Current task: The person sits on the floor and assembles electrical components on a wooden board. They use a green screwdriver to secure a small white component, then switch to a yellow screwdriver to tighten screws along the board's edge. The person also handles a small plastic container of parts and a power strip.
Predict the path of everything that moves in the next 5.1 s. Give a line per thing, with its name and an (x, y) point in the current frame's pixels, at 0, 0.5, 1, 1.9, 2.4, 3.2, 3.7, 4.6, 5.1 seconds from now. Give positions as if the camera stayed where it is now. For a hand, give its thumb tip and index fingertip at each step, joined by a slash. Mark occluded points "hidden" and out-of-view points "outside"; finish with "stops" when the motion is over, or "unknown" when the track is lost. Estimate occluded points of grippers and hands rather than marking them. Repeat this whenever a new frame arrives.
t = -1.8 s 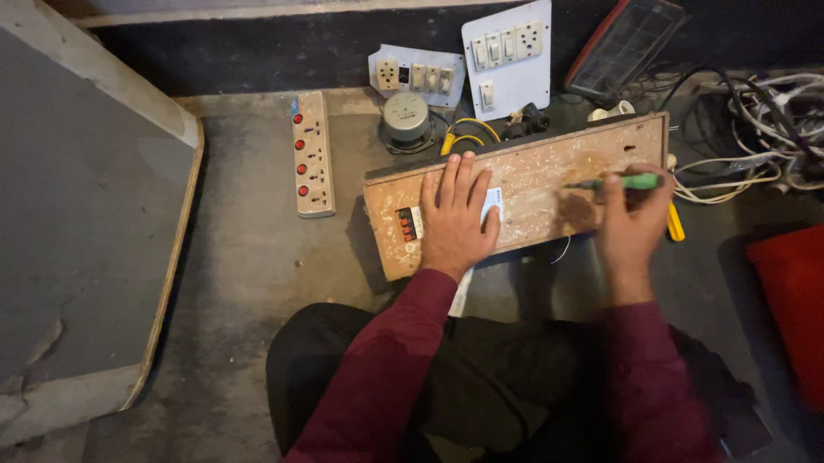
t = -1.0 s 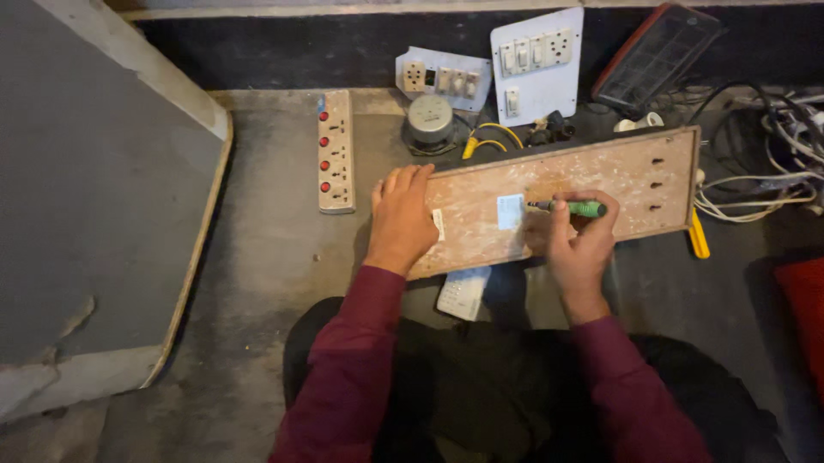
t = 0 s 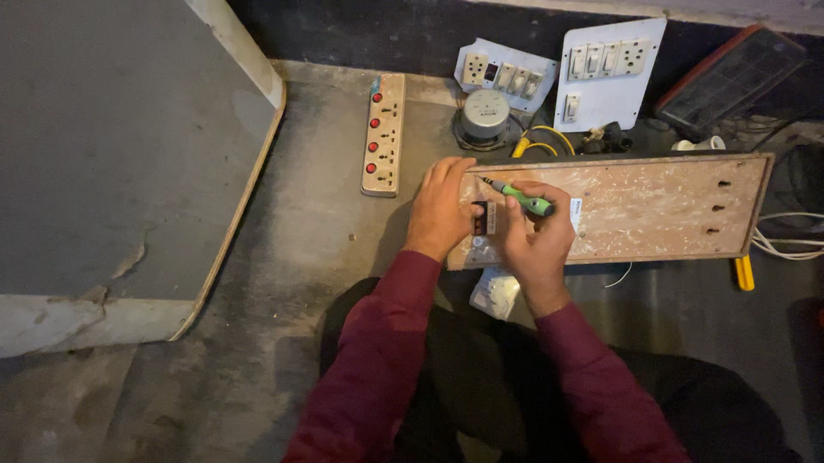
green screwdriver: (520, 197) (513, 188) (501, 195) (503, 195) (510, 189) (505, 190) (520, 185) (508, 178) (497, 189)
right hand: (510, 200)/(528, 190) (503, 190)/(522, 180) (487, 203)/(494, 182) (485, 197)/(494, 182) (485, 185)/(492, 175) (481, 193)/(482, 173) (513, 171)/(497, 166) (493, 181)/(511, 167) (506, 186)/(517, 201)

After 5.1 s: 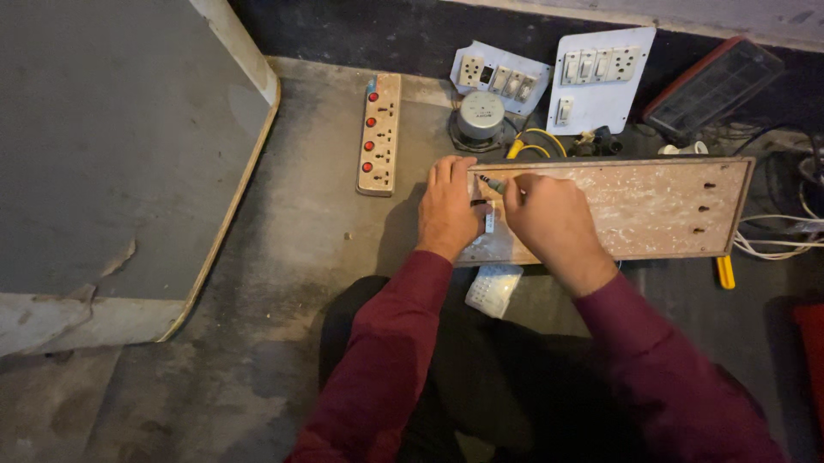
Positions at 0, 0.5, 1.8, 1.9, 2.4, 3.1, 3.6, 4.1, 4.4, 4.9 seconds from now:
wooden speaker box: (597, 211) (595, 206) (591, 193) (590, 193) (596, 193) (584, 169) (583, 162) stops
green screwdriver: (500, 186) (493, 186) (494, 207) (494, 209) (487, 201) (519, 210) (548, 237) (534, 264) (540, 267) (576, 216)
clear plastic bit case: (492, 291) (492, 291) (492, 291) (492, 291) (492, 291) (492, 291) (492, 291) (515, 278) (524, 275) (539, 206)
left hand: (491, 211)/(472, 160) (491, 218)/(472, 159) (483, 223)/(470, 176) (485, 228)/(470, 178) (469, 200)/(471, 175) (481, 187)/(456, 134) (512, 210)/(507, 197) (521, 313)/(503, 269) (534, 306)/(517, 262) (529, 231)/(539, 185)
right hand: (508, 184)/(519, 198) (491, 182)/(492, 204) (496, 199)/(484, 212) (493, 198)/(483, 212) (484, 225)/(506, 224) (511, 213)/(519, 204) (534, 239)/(534, 235) (528, 271)/(535, 261) (535, 271)/(543, 262) (557, 213)/(565, 195)

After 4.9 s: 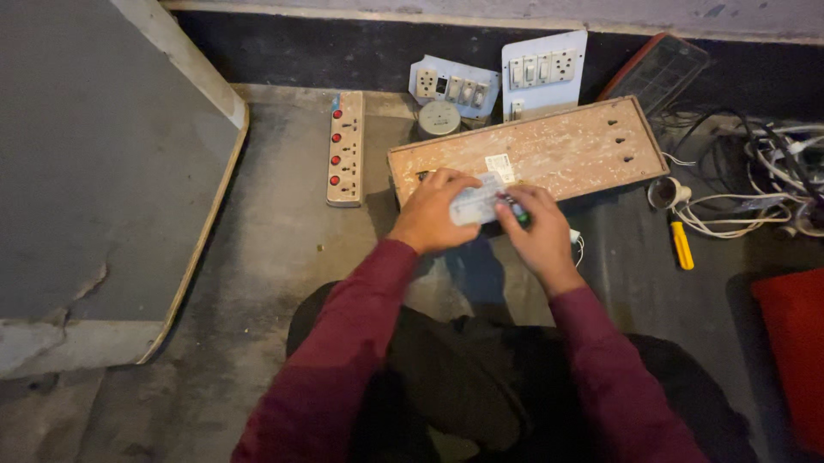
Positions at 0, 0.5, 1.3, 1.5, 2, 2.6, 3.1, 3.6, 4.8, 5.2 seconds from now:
green screwdriver: (516, 210) (491, 211) (480, 223) (477, 218) (499, 190) (546, 175) (546, 182) (558, 203) (458, 220) (466, 225)
clear plastic bit case: (478, 202) (464, 188) (454, 182) (455, 179) (461, 190) (479, 193) (483, 196) (487, 194) (476, 190) (476, 190)
left hand: (474, 226)/(479, 184) (463, 213)/(459, 159) (467, 184)/(453, 158) (466, 178)/(452, 155) (464, 212)/(444, 146) (474, 190)/(443, 135) (450, 172)/(447, 161) (461, 174)/(461, 157) (476, 216)/(480, 199) (479, 225)/(480, 211)
right hand: (499, 208)/(505, 192) (479, 215)/(479, 182) (477, 190)/(476, 163) (480, 186)/(476, 162) (480, 170)/(482, 160) (514, 165)/(525, 173) (551, 178)/(535, 179) (573, 175)/(564, 176) (539, 190)/(535, 181) (495, 216)/(490, 208)

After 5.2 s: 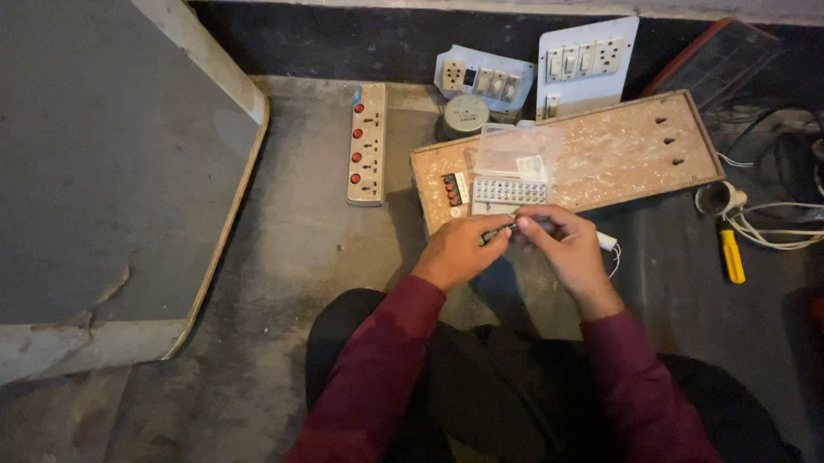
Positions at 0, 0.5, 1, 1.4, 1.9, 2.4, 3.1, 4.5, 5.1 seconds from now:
green screwdriver: (492, 234) (487, 235) (468, 217) (465, 207) (473, 190) (474, 190) (471, 187) (470, 199) (471, 199)
small metal screwdriver bit: (518, 225) (521, 221) (579, 188) (499, 177) hidden hidden hidden hidden hidden
left hand: (507, 236)/(508, 219) (516, 229)/(514, 218) (494, 207)/(490, 203) (479, 191)/(476, 184) (477, 190)/(472, 187) (475, 193)/(471, 186) (474, 187)/(472, 176) (479, 199)/(472, 191) (480, 199)/(472, 188)
right hand: (524, 225)/(519, 215) (526, 222)/(521, 219) (588, 183)/(587, 183) (502, 180)/(506, 174) (503, 180)/(501, 170) (489, 185)/(495, 176) (528, 173)/(525, 171) (494, 177)/(497, 173) (490, 183)/(495, 179)

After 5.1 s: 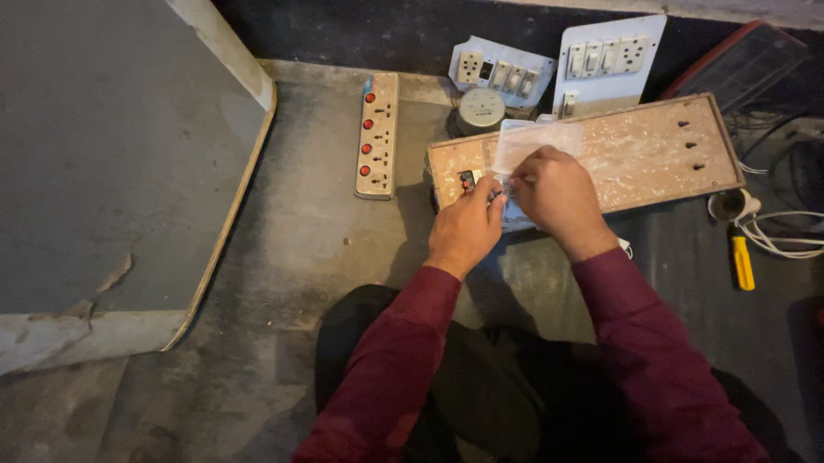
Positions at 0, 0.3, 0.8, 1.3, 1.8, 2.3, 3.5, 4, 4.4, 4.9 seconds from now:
green screwdriver: (493, 198) (491, 197) (493, 193) (503, 194) (506, 192) (506, 195) (510, 203) (508, 200) (503, 197) (501, 195)
left hand: (503, 199)/(495, 187) (499, 201)/(492, 181) (505, 195)/(498, 184) (514, 196)/(510, 187) (519, 192)/(514, 179) (517, 198)/(509, 183) (514, 210)/(512, 192) (518, 204)/(513, 189) (510, 202)/(506, 189) (509, 201)/(509, 187)
right hand: (514, 183)/(519, 179) (514, 176)/(516, 175) (529, 168)/(539, 165) (543, 181)/(538, 185) (545, 178)/(538, 181) (538, 185)/(536, 188) (533, 191)/(529, 195) (532, 192)/(526, 186) (522, 195)/(520, 189) (557, 167)/(574, 129)

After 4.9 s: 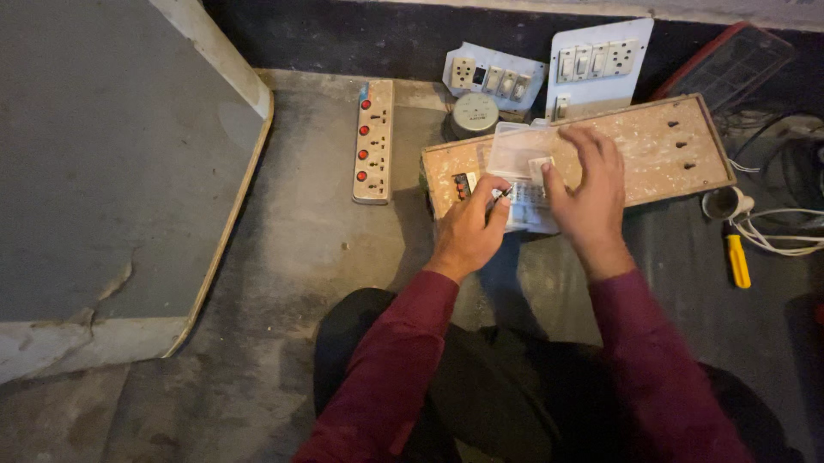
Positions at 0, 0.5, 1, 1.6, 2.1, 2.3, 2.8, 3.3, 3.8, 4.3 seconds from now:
green screwdriver: (496, 198) (495, 196) (501, 195) (464, 188) (480, 200) (482, 198) (495, 208) (500, 240) (527, 269) hidden
clear plastic bit case: (525, 202) (525, 202) (525, 202) (518, 198) (520, 204) (520, 203) (540, 230) (543, 249) (542, 282) (536, 287)
small metal screwdriver bit: (511, 188) (511, 184) hidden hidden hidden hidden (503, 193) (513, 214) hidden hidden
left hand: (503, 203)/(503, 190) (503, 197)/(503, 184) (500, 198)/(505, 195) (467, 188)/(462, 176) (498, 206)/(484, 179) (498, 204)/(486, 182) (505, 205)/(501, 196) (516, 225)/(515, 217) (526, 284)/(525, 274) (521, 287)/(519, 280)
right hand: (550, 169)/(565, 133) (540, 166)/(546, 147) (522, 190)/(519, 177) (527, 181)/(537, 149) (513, 235)/(518, 196) (512, 235)/(520, 193) (526, 256)/(556, 209) (533, 280)/(562, 231) (545, 303)/(547, 252) (532, 310)/(539, 259)

